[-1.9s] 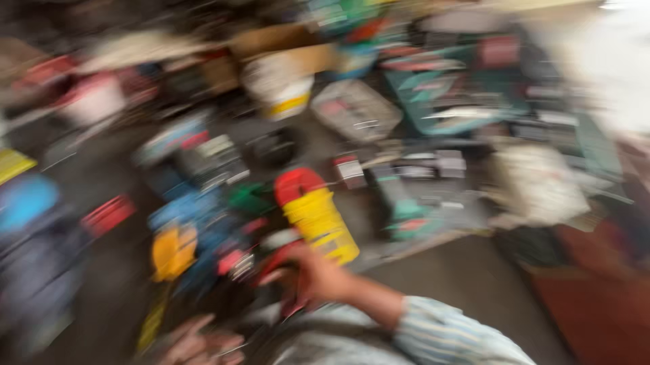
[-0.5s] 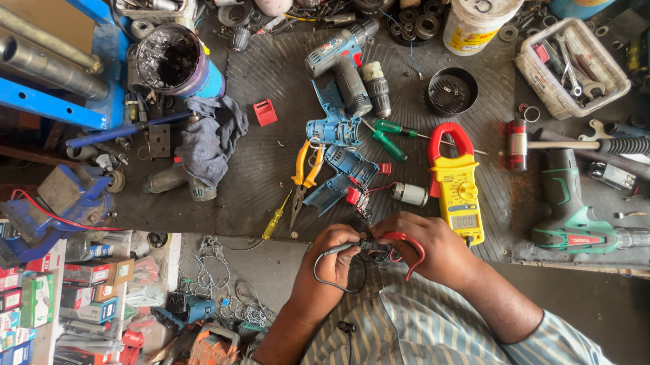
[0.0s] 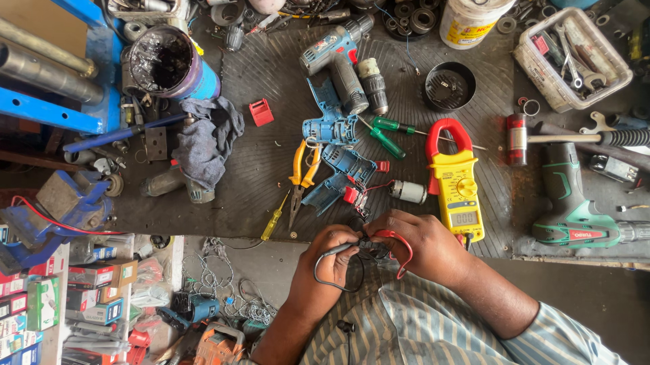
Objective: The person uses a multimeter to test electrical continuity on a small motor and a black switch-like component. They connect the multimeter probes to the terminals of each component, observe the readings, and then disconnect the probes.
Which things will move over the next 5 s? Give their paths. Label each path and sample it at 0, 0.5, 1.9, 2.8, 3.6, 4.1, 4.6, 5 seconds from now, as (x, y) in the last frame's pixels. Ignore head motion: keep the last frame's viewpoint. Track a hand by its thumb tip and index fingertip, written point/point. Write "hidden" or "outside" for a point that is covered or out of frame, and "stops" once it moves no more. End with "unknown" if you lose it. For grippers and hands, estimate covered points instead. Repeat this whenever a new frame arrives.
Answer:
red multimeter probe: (384, 234) (376, 265) (387, 245) (544, 258) (480, 355) outside outside (366, 324)
black multimeter probe: (342, 247) (348, 281) (323, 262) (495, 273) outside outside outside (342, 335)
black drill battery pack: (374, 249) (364, 303) (359, 265) (625, 282) outside outside outside outside
left hand: (355, 245)/(353, 239) (357, 282)/(353, 276) (343, 257)/(338, 250) (511, 269)/(511, 264) outside outside outside (351, 335)/(344, 332)
right hand: (381, 251)/(374, 235) (371, 283)/(367, 271) (375, 256)/(371, 245) (546, 276)/(536, 261) outside/(468, 361) outside outside (370, 340)/(360, 329)

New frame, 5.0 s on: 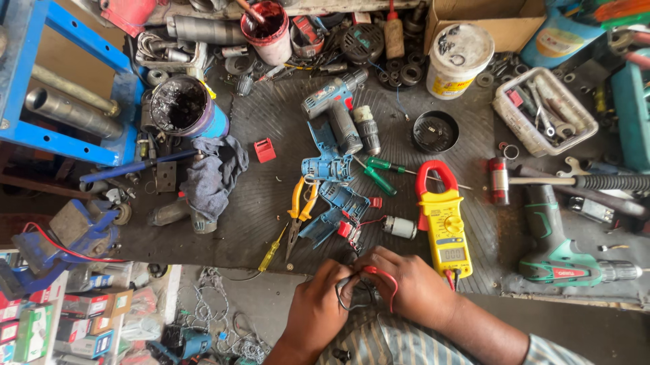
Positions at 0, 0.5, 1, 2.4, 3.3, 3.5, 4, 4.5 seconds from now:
red multimeter probe: (371, 270) (393, 250) (425, 219) (444, 240) (479, 154) (501, 141) (624, 156) (571, 224)
black multimeter probe: (346, 281) (360, 257) (351, 233) hidden hidden hidden hidden hidden
black drill battery pack: (362, 287) (376, 258) (431, 155) stops
left hand: (356, 282)/(349, 277) (363, 258)/(359, 250) (374, 236)/(368, 231) (354, 265)/(348, 248) (388, 232)/(390, 228) (415, 232)/(420, 222) (469, 254)/(467, 219) (458, 214)/(465, 219)
right hand: (375, 286)/(365, 273) (386, 262)/(377, 251) (417, 231)/(412, 221) (432, 244)/(430, 232) (459, 169)/(474, 133) (473, 174)/(502, 128) (629, 179)/(631, 164) (556, 209)/(551, 222)

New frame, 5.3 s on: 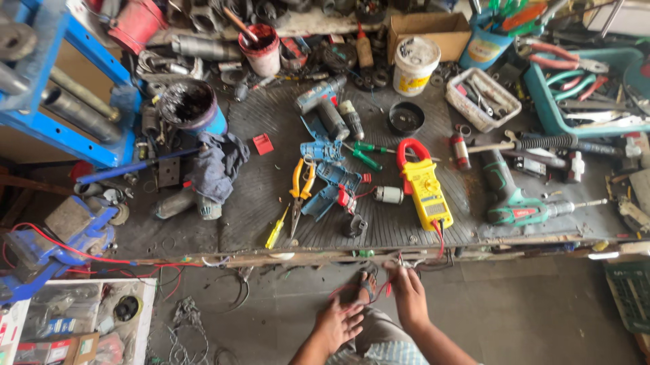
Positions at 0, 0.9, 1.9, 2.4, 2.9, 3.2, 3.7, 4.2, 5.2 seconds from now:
red multimeter probe: (398, 268) (366, 281) (155, 251) (282, 163) (360, 192) (366, 196) (379, 199) (386, 218) (387, 227)
black multimeter probe: hidden hidden (177, 229) (289, 161) (365, 197) (375, 197) (377, 197) (382, 217) (384, 229)
left hand: (341, 283)/(362, 289) (339, 256)/(342, 265) (195, 239)/(210, 244) (306, 187)/(306, 194) (378, 207)/(377, 202) (387, 211)/(383, 190) (361, 189)/(358, 181) (368, 211)/(367, 203) (376, 222)/(372, 214)
right hand: (398, 255)/(385, 251) (429, 279)/(418, 281) (484, 226)/(514, 212) (514, 165)/(517, 156) (396, 234)/(406, 194) (382, 230)/(383, 193) (393, 226)/(386, 197) (387, 233)/(380, 214) (385, 242)/(382, 221)

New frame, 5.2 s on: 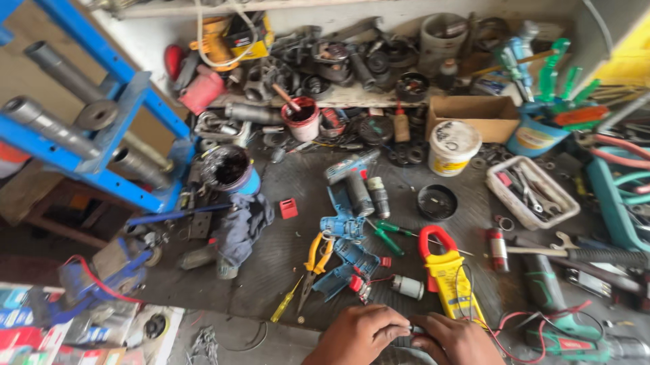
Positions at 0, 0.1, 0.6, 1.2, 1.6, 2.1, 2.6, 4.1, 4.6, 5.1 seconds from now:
red multimeter probe: (418, 334) (424, 331) (426, 324) (458, 283) (448, 281) (424, 278) stops
black multimeter probe: (416, 328) (419, 324) (420, 318) (461, 278) (459, 276) hidden hidden (451, 280) stops
left hand: (404, 333)/(401, 323) (405, 326)/(401, 317) (405, 315)/(400, 309) (377, 344)/(370, 292) (377, 336)/(374, 293) (326, 213)/(322, 203) (316, 138)/(317, 141) (377, 332)/(377, 330) (367, 364)/(363, 353) (374, 357)/(370, 352)
right hand: (415, 345)/(415, 318) (417, 345)/(416, 314) (421, 338)/(421, 310) (457, 302)/(472, 283) (454, 301)/(462, 266) (440, 323)/(445, 294) (447, 331)/(457, 310) (396, 339)/(388, 327) (386, 363)/(390, 364) (382, 355)/(387, 361)

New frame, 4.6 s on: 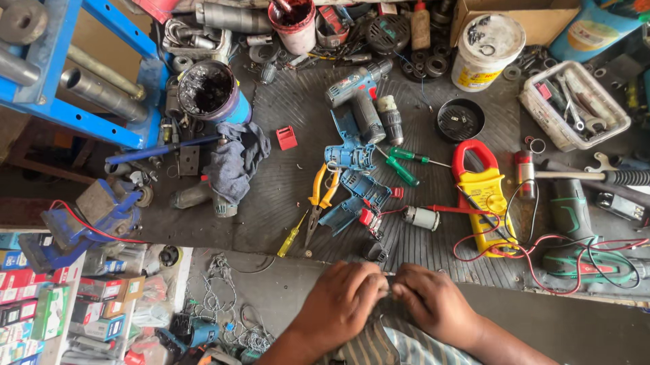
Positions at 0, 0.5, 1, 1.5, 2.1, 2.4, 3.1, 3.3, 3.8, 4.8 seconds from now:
black drill battery pack: (375, 251) (375, 251) (375, 251) (375, 251) (375, 251) (375, 251) (375, 251) (375, 251) (370, 253) (323, 218)
left hand: (380, 293)/(376, 285) (387, 287)/(382, 281) (381, 291)/(379, 281) (367, 272)/(366, 264) (361, 255)/(357, 251) (329, 248)/(324, 244) (326, 252)/(322, 248) (357, 267)/(345, 250) (385, 264)/(369, 229) (314, 209)/(346, 208)
right hand: (398, 290)/(401, 290) (394, 283)/(399, 287) (393, 285)/(393, 292) (394, 273)/(392, 265) (399, 253)/(399, 249) (395, 258)/(396, 253) (395, 260)/(396, 254) (405, 247)/(407, 242) (462, 145)/(465, 141) (408, 238)/(407, 230)

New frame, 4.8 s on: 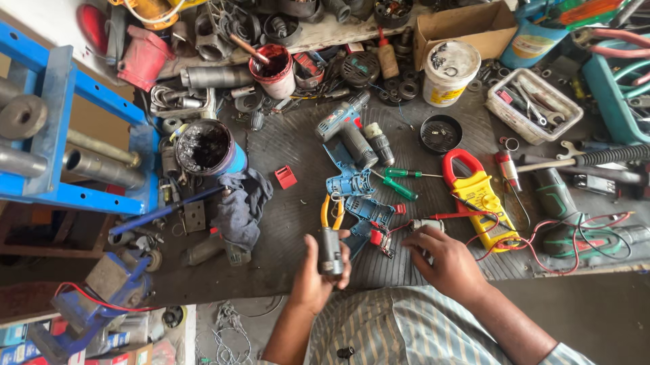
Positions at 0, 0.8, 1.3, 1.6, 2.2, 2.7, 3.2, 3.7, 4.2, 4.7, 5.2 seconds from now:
black drill battery pack: (330, 251) (357, 261) (386, 329) (384, 337) (385, 338) (387, 326) (308, 237) (303, 225) (295, 226) (292, 226) (374, 253)
wired switch with red trigger and black connector: (381, 240) (381, 240) (381, 240) (381, 240) (381, 240) (381, 240) (381, 240) (388, 215) (386, 211) (388, 204) (390, 209)
left hand: (316, 242)/(345, 235) (363, 280)/(348, 249) (381, 356)/(382, 308) outside/(381, 314) outside/(374, 319) (399, 357)/(374, 307) (323, 244)/(305, 230) (312, 229)/(298, 217) (355, 239)/(349, 225) (300, 238)/(283, 217) (371, 267)/(364, 241)
right hand: (411, 252)/(408, 245) (416, 282)/(415, 270) (397, 348)/(397, 307) (398, 364)/(398, 318) (399, 359)/(395, 314) (413, 345)/(398, 306) (449, 259)/(455, 236) (405, 260)/(408, 240) (396, 253)/(394, 251) (403, 235)/(397, 239) (405, 236)/(400, 239)

